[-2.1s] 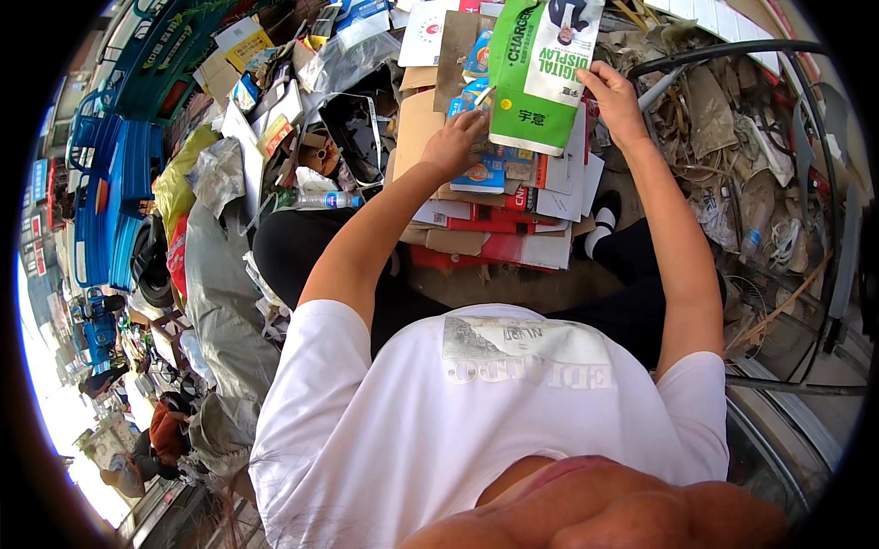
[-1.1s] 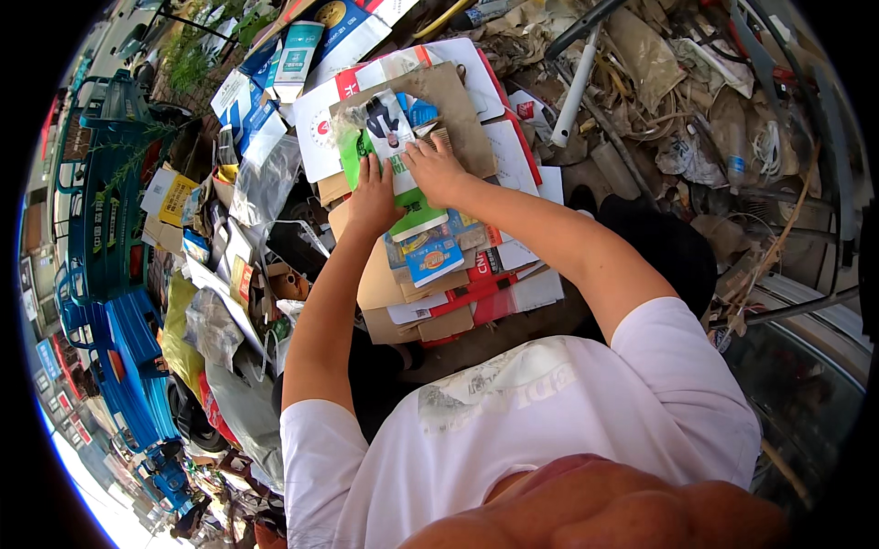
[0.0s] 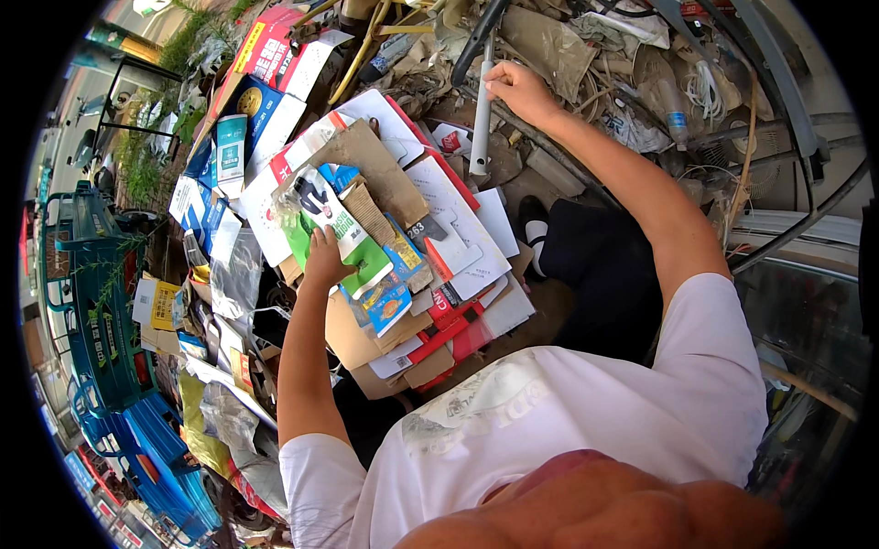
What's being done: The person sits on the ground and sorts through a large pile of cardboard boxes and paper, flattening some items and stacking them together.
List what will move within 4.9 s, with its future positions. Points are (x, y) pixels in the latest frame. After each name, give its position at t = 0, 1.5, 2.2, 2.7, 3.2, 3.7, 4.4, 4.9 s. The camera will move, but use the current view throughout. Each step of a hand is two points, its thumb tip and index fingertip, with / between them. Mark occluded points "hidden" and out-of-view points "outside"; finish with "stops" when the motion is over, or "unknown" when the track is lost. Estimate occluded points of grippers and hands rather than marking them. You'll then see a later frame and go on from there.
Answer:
left hand: (351, 275)/(322, 228) (328, 264)/(321, 221) (336, 260)/(329, 222) (333, 278)/(332, 243) (356, 283)/(343, 258) (352, 279)/(339, 257) (352, 279)/(335, 265) (342, 290)/(323, 276)
right hand: (479, 77)/(484, 82) (404, 171)/(419, 168) (435, 157)/(446, 153) (523, 129)/(524, 129) (585, 98)/(571, 91) (764, 250)/(771, 246) (748, 180)/(749, 178) (733, 163)/(734, 162)

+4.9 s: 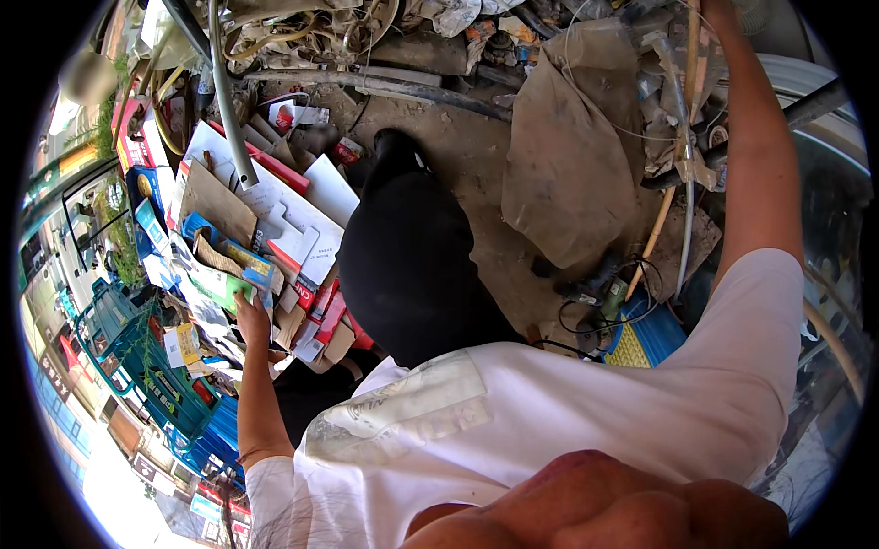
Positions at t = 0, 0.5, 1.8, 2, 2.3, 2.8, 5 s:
dark flattened Mirror box: (698, 71) (729, 99) (747, 66) (759, 57) (757, 78) hidden (272, 243)
left hand: (255, 295)/(241, 288) (260, 288)/(245, 280) (272, 281)/(251, 270) (273, 277)/(252, 266) (279, 273)/(257, 261) (279, 283)/(262, 272) (295, 278)/(265, 262)
right hand: outside (745, 42)/(750, 38) unknown

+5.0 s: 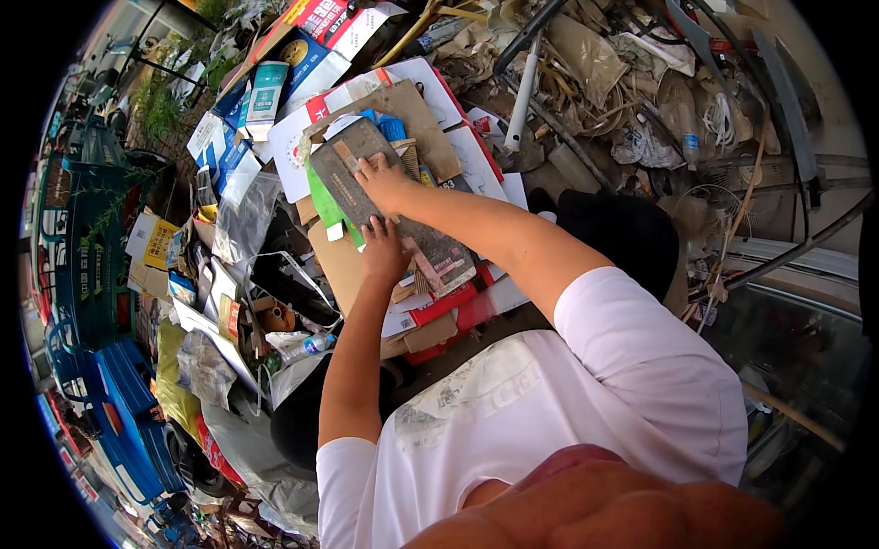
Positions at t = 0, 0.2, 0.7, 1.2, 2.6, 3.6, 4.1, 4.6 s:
dark flattened Mirror box: (394, 209) (392, 206) (392, 206) (393, 195) hidden (396, 186) stops
right hand: (385, 198)/(362, 169) (359, 179)/(342, 150) (370, 184)/(342, 151) (465, 187)/(471, 182) (449, 209)/(449, 207) (431, 224)/(399, 187) (430, 224)/(386, 180) (432, 227)/(386, 183)

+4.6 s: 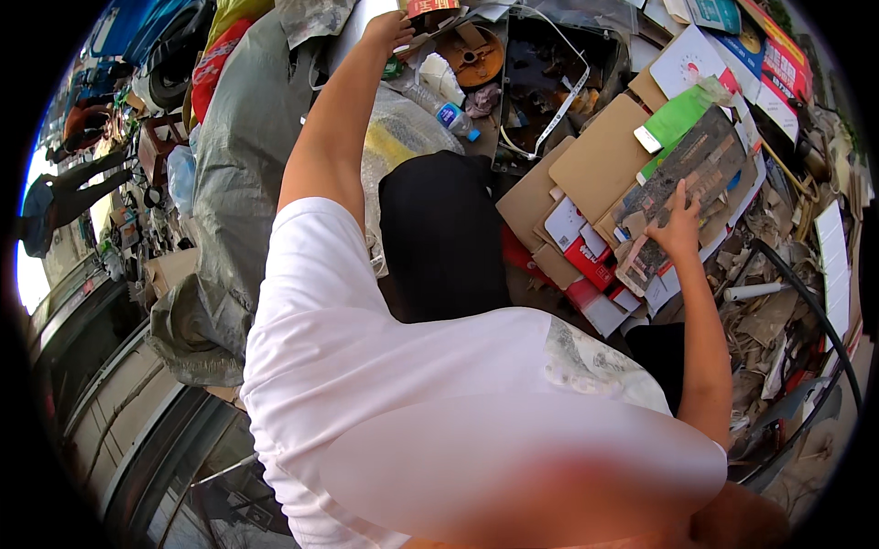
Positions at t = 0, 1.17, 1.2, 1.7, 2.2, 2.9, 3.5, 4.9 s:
yellow and red flattened carton: (431, 7) outside (576, 11) (701, 165) (668, 159) (674, 161) (652, 95) (696, 171)
left hand: (395, 18)/(395, 18) outside (537, 5)/outside (682, 149)/(685, 137) (654, 140)/(643, 119) (662, 123)/(658, 122) (621, 79)/(633, 83) (674, 133)/(679, 103)

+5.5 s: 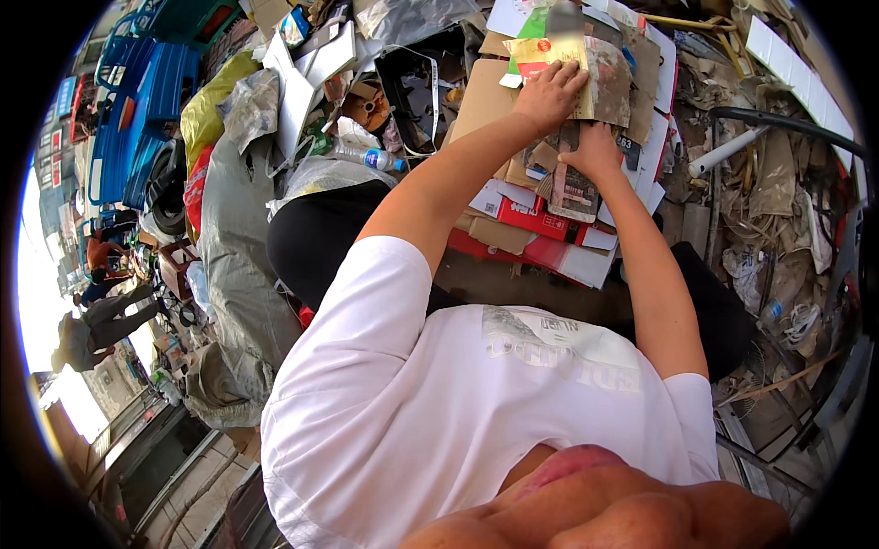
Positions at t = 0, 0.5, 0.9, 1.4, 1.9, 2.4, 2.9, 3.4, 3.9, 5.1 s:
clear plastic bag: (416, 16) (416, 16) (416, 16) (416, 16) (429, 15) (400, 13) (275, 61) stops
long brown cardboard strip: hidden hidden hidden hidden hidden hidden hidden outside hidden (561, 89)
left hand: (576, 100)/(584, 72) (567, 102)/(583, 72) (553, 101)/(577, 79) (557, 104)/(572, 84) (419, 16)/outside (366, 30)/(358, 30) (381, 20)/(386, 8) (345, 15)/(350, 8) outside (535, 217)/(535, 207)
right hand: (565, 154)/(583, 120) (563, 157)/(581, 125) (570, 148)/(579, 108) (567, 157)/(577, 96) (572, 162)/(584, 102) (573, 165)/(584, 101) (573, 164)/(584, 99) (572, 164)/(583, 101) (569, 156)/(582, 94) (557, 152)/(561, 85)

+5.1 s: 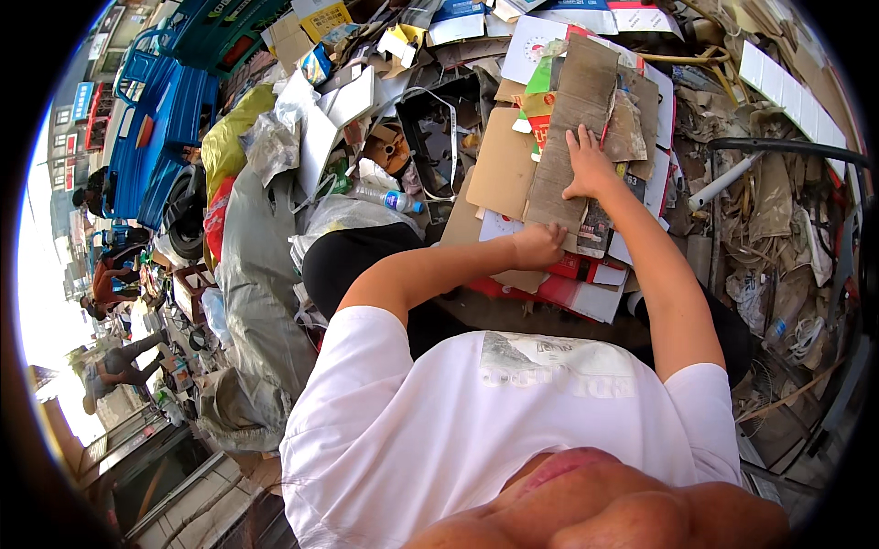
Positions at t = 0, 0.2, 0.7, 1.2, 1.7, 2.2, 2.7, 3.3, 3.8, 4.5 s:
large blue and white cardboard box: (494, 16) (494, 16) (494, 16) (469, 5) outside outside (834, 353) (675, 258) (621, 200) (611, 189)
small teal and white box: (519, 5) hidden hidden hidden hidden hidden hidden (687, 124) (609, 72) (602, 79)
left hand: (549, 257)/(549, 247) (560, 182)/(561, 173) (455, 50)/(450, 55) (444, 24)/(447, 28) outside outside (438, 117)/(459, 104) (543, 296)/(587, 257) (483, 244)/(532, 219) (575, 276)/(610, 240)
right hand: (569, 195)/(571, 131) (572, 197)/(576, 133) (573, 202)/(578, 141) (569, 202)/(573, 140) (570, 201)/(574, 139) (568, 200)/(573, 137) (566, 192)/(576, 147) (573, 179)/(584, 160) (592, 165)/(588, 154) (656, 177)/(655, 172)

